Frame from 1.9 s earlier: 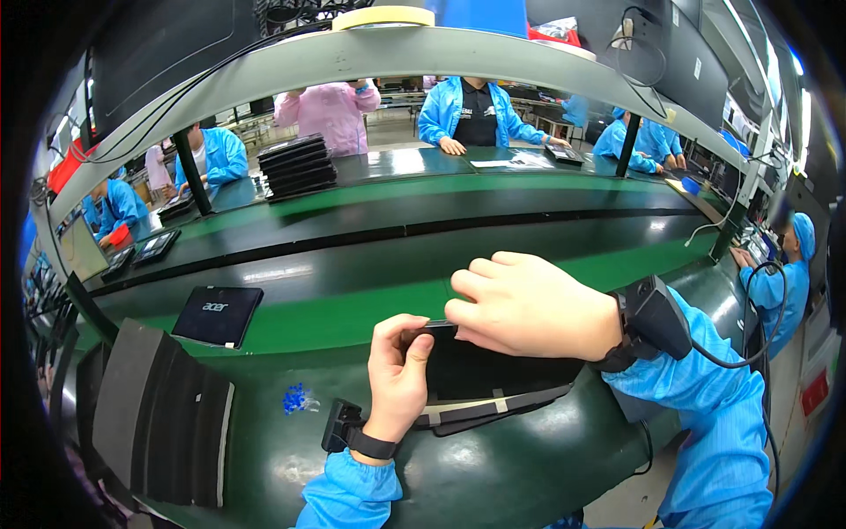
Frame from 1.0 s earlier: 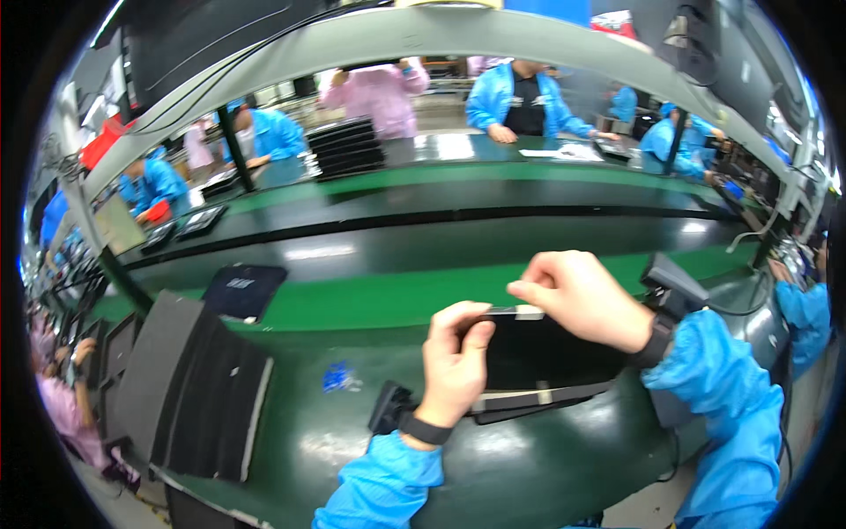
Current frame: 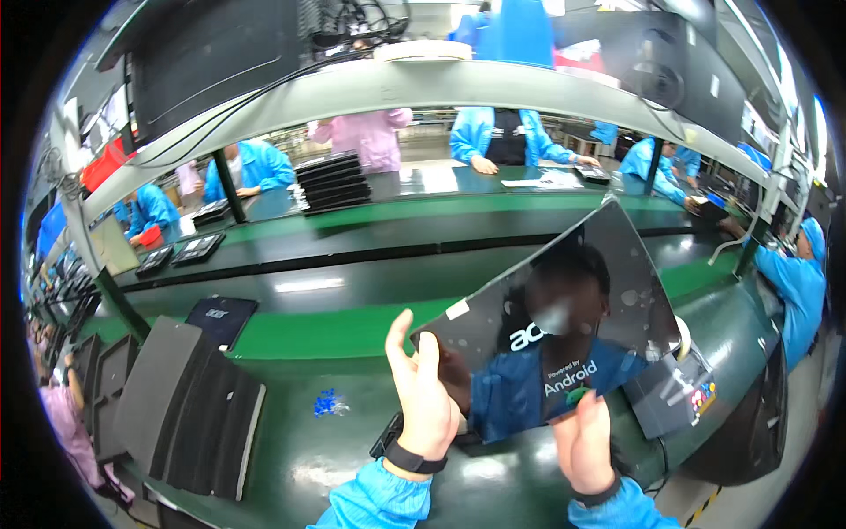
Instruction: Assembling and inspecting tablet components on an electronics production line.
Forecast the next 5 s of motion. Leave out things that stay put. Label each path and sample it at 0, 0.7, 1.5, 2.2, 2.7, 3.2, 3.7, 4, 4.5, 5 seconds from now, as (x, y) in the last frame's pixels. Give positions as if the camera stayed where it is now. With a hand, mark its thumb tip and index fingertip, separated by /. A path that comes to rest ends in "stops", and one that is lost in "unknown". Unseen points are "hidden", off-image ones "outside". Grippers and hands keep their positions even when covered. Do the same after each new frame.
black Acer tablet: (549, 331) (579, 405) (569, 404) (572, 404) (591, 401) (573, 395) (387, 303) (393, 306) (383, 326) (383, 326)
black foam tray with tape strips: (514, 419) (514, 419) (514, 419) (514, 419) (514, 419) (514, 419) (514, 419) (514, 419) (512, 389) (491, 419)
small piece of masking tape: hidden hidden (638, 370) (599, 349) (596, 353) hidden hidden hidden hidden hidden
left hand: (427, 337)/(421, 320) (480, 366)/(487, 369) (485, 374)/(492, 360) (491, 378)/(493, 367) (495, 376)/(497, 366) (483, 374)/(484, 354) (338, 322)/(348, 317) (361, 311)/(357, 311) (444, 383)/(427, 391) (425, 438)/(389, 416)
right hand: (576, 402)/(578, 373) (706, 404)/(689, 415) (641, 370)/(638, 373) (589, 351)/(600, 357) (600, 344)/(584, 352) (588, 349)/(581, 350) (598, 349)/(575, 367) (583, 363)/(589, 360) (561, 369)/(569, 360) (540, 398)/(545, 356)

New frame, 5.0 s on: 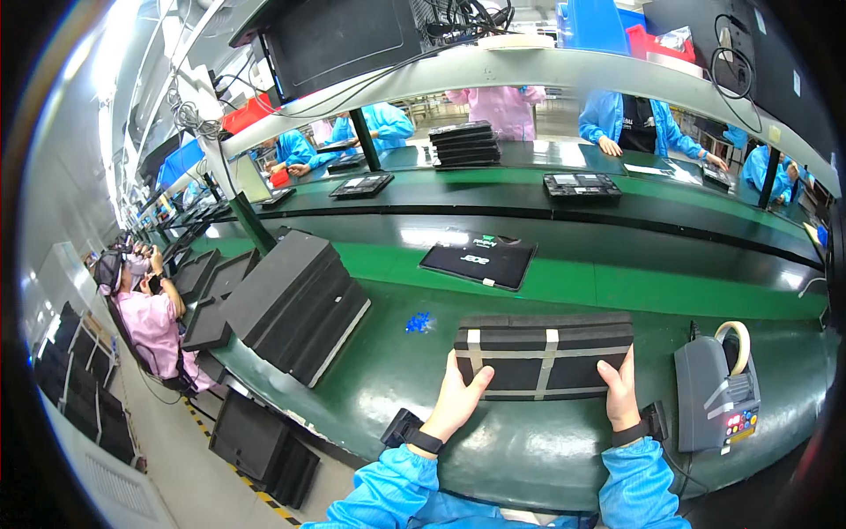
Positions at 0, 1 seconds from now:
black foam tray with tape strips: (545, 354) (258, 268)
left hand: (492, 368)/(470, 342) (212, 286)/(223, 285)
right hand: (602, 365)/(622, 329) (637, 349)/(628, 344)

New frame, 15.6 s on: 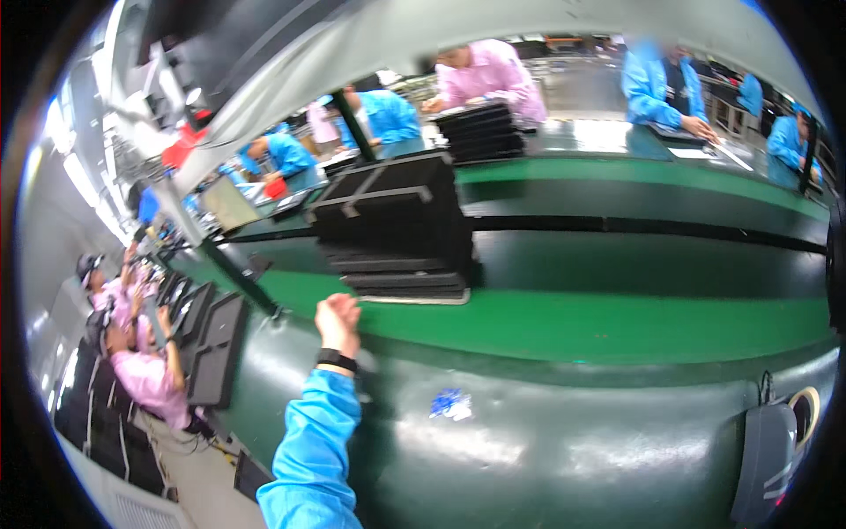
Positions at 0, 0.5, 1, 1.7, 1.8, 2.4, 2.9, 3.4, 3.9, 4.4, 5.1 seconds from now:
left hand: (326, 296)/(339, 294) (403, 390)/(411, 382) (564, 369)/(577, 366) (589, 381)/(593, 373) (590, 381)/(593, 374) (584, 376)/(588, 370) (589, 390)/(593, 375) (598, 376)/(603, 372) (598, 378)/(603, 373) (595, 378)/(598, 372) (594, 378)/(596, 375)

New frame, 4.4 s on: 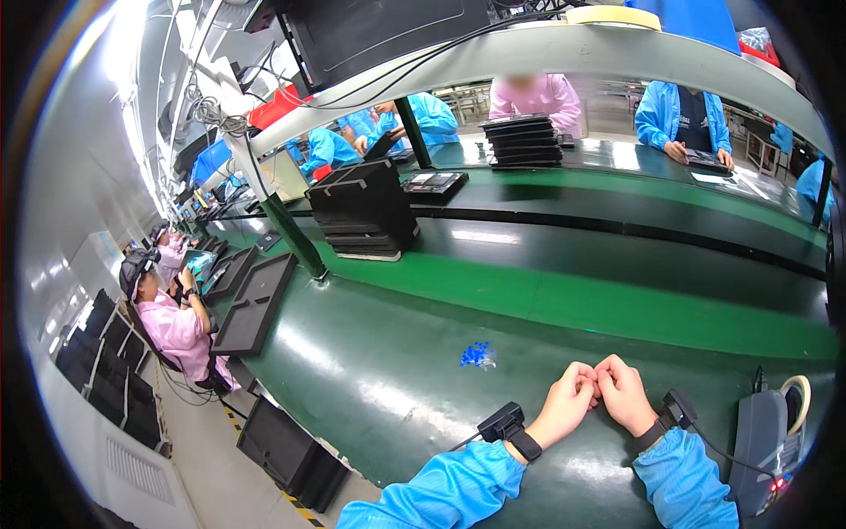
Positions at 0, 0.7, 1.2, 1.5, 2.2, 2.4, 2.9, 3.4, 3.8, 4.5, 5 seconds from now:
left hand: (591, 380)/(595, 376) (591, 380)/(593, 378) (590, 381)/(592, 377) (581, 381)/(583, 377) (581, 379)/(584, 377) (582, 380)/(584, 377) (573, 371)/(561, 345) (585, 383)/(574, 360) (589, 388)/(586, 368) stops
right hand: (602, 373)/(598, 374) (600, 374)/(599, 374) (600, 375)/(596, 376) (591, 374)/(588, 375) (592, 373)/(590, 374) (593, 372)/(590, 374) (585, 383)/(580, 373) (584, 382)/(579, 389) (584, 382)/(587, 396) (579, 385)/(591, 401) (575, 394)/(584, 411)

